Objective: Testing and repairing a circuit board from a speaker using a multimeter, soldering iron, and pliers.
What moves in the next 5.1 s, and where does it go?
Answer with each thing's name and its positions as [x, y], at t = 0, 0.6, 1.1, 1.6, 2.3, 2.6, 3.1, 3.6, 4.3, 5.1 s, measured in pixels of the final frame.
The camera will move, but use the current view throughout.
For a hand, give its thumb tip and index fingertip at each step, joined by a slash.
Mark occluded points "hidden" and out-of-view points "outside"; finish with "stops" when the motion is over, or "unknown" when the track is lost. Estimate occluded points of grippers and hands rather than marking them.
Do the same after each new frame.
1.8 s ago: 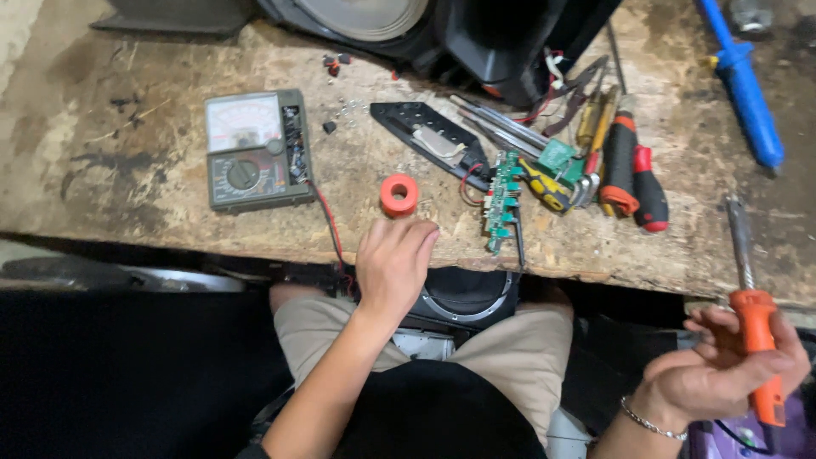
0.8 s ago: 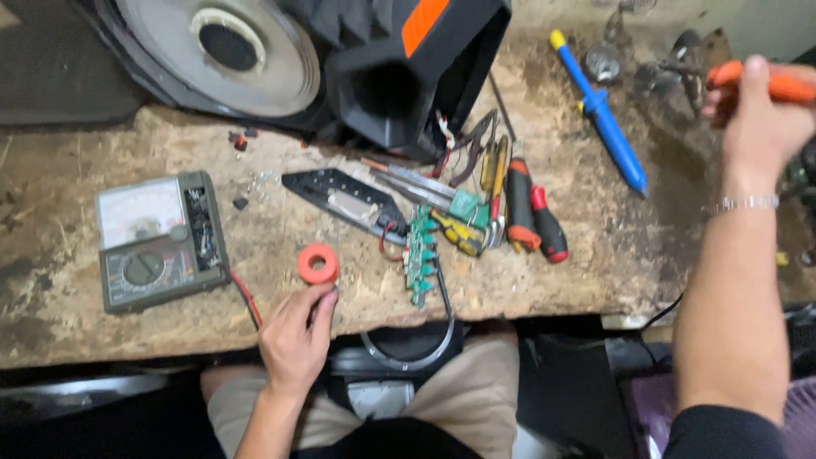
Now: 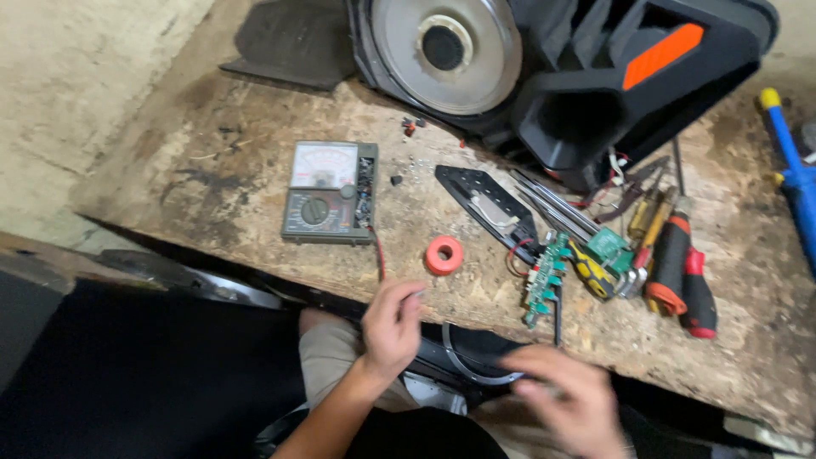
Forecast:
small black electronic component: [422, 292] [475, 262] [493, 213] [534, 155] [533, 167] [529, 168] [547, 175] [548, 178] [536, 165] [534, 164]
black and orange utility knife: [671, 259] [673, 251] [675, 245] [599, 169] [572, 187] [593, 181] [585, 190] [585, 182] [581, 189] [581, 190]
left hand: [412, 300]/[422, 290] [475, 270]/[475, 261] [487, 224]/[487, 211] [529, 162]/[523, 149] [528, 170]/[520, 162] [528, 175]/[517, 168] [539, 182]/[542, 167] [546, 186]/[550, 173] [528, 168]/[537, 162] [525, 166]/[535, 163]
right hand: [534, 377]/[519, 358] [640, 211]/[665, 190] [676, 216]/[708, 198] [584, 167]/[577, 148] [544, 173]/[539, 165] [572, 167]/[564, 158] [556, 172]/[554, 166] [558, 168]/[554, 171] [552, 171]/[547, 165] [546, 172]/[542, 166]

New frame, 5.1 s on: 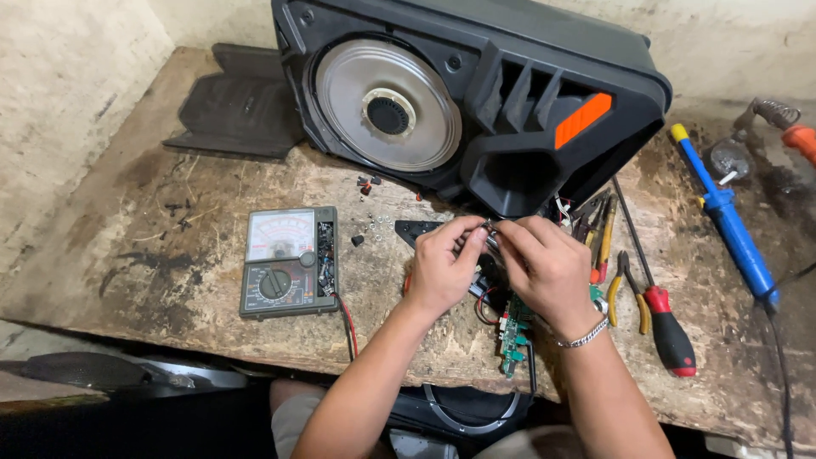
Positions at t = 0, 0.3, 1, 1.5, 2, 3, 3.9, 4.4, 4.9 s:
small black electronic component: [488, 226] [485, 226] [482, 227] [484, 225] [487, 226] [484, 227] [481, 223] [473, 218] [466, 210]
black and orange utility knife: [535, 247] [534, 252] [543, 243] [545, 237] [538, 247] [531, 244] [630, 234] stops
dark-handled needle-nose pliers: [585, 214] [585, 214] [585, 214] [585, 214] [585, 214] [585, 214] [594, 210] [634, 204] [615, 216]
left hand: [481, 229]/[490, 225] [479, 228]/[489, 224] [472, 227]/[491, 239] [474, 226]/[490, 238] [481, 233]/[490, 231] [473, 227]/[489, 248] [481, 229]/[479, 213] [473, 225]/[474, 209] [466, 219]/[464, 204]
right hand: [501, 232]/[496, 228] [500, 230]/[497, 225] [515, 226]/[507, 221] [517, 221]/[511, 215] [509, 227]/[504, 222] [504, 229]/[496, 223] [564, 237]/[581, 216] [648, 210]/[657, 192] [607, 231]/[597, 204]

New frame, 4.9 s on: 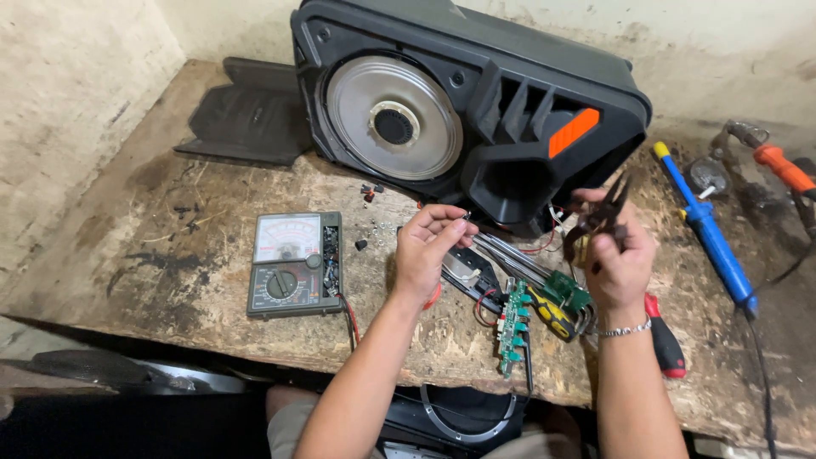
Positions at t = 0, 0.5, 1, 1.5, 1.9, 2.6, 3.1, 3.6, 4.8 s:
small black electronic component: [467, 215] [466, 213] [465, 214] [465, 213] [448, 206] [453, 209] [460, 213] stops
dark-handled needle-nose pliers: [603, 222] [505, 241] [506, 244] [506, 246] [504, 242] [504, 248] [509, 256] stops
left hand: [466, 223]/[464, 210] [462, 220]/[460, 209] [465, 220]/[461, 212] [466, 221]/[461, 210] [451, 212]/[446, 199] [451, 215]/[449, 199] [459, 218]/[456, 201] stops
right hand: [597, 235]/[587, 211] [501, 259]/[512, 261] [501, 261]/[513, 262] [502, 261]/[514, 262] [501, 259]/[509, 265] [499, 263]/[511, 271] [503, 268]/[514, 277] [503, 269]/[519, 283] [508, 270]/[512, 292]

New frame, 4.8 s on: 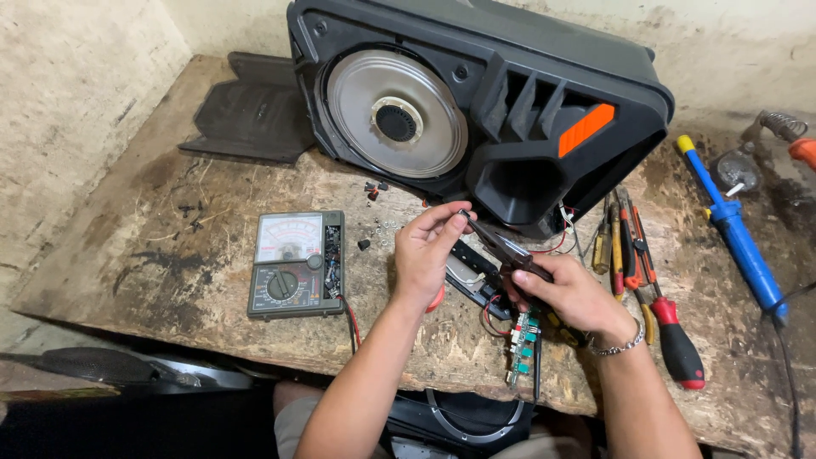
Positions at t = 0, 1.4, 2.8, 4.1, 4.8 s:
right hand: [514, 274]/[518, 297] [511, 274]/[524, 301] [517, 268]/[531, 294] [511, 268]/[524, 295] [528, 269]/[539, 295]

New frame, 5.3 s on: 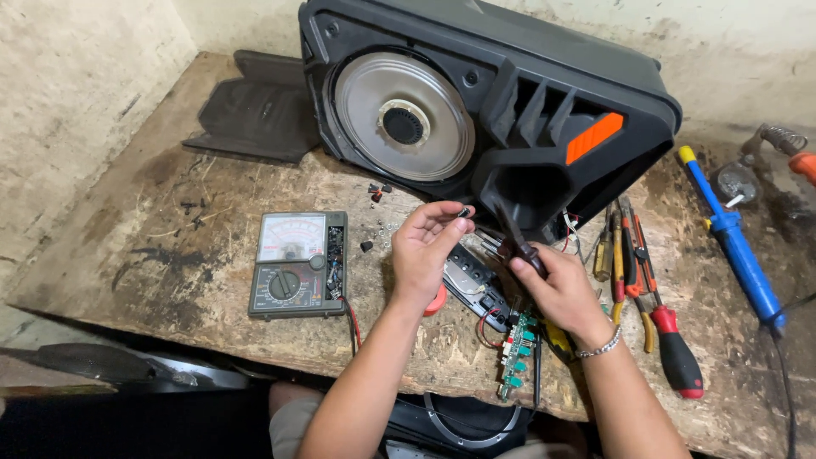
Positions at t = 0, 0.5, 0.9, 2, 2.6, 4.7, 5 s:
dark-handled needle-nose pliers: [522, 245] [514, 249] [513, 249] [507, 266] [506, 266] [634, 234] [637, 237]
right hand: [509, 260]/[519, 272] [509, 267]/[521, 261] [508, 267]/[518, 259] [505, 283]/[508, 308] [509, 279]/[521, 303] [630, 235]/[639, 236] [626, 236]/[636, 238]

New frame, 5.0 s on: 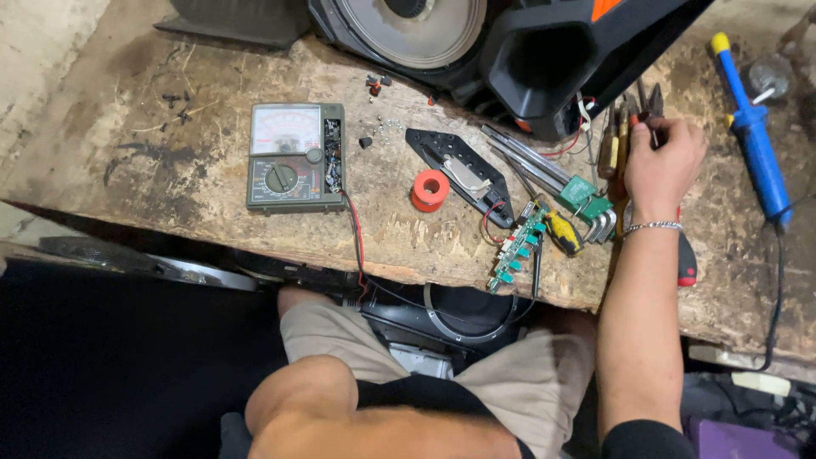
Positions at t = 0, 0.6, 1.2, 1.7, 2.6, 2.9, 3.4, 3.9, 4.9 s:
small black electronic component: hidden hidden [504, 102] [501, 106] [474, 82] [474, 89] [491, 96] [489, 96] [489, 104]
black and orange utility knife: [635, 128] [635, 128] [635, 128] [635, 128] [721, 107] [532, 120] [540, 129] [567, 116] [528, 134]
dark-handled needle-nose pliers: [653, 121] [653, 117] [653, 111] [665, 104] [680, 114] stops
left hand: [551, 454]/[605, 454] [502, 173]/[494, 171] [500, 103]/[498, 95] [495, 112]/[499, 93] [469, 89]/[469, 76] [470, 93]/[467, 81] [489, 100]/[482, 92] [486, 100]/[479, 94] [494, 110]/[490, 98]
right hand: [640, 125]/[651, 126] [639, 126]/[651, 125] [633, 139]/[648, 122] [637, 139]/[642, 121] [715, 99]/[744, 90] [530, 116]/[521, 77] [532, 127]/[522, 90] [558, 118]/[549, 83] [519, 133]/[512, 98]

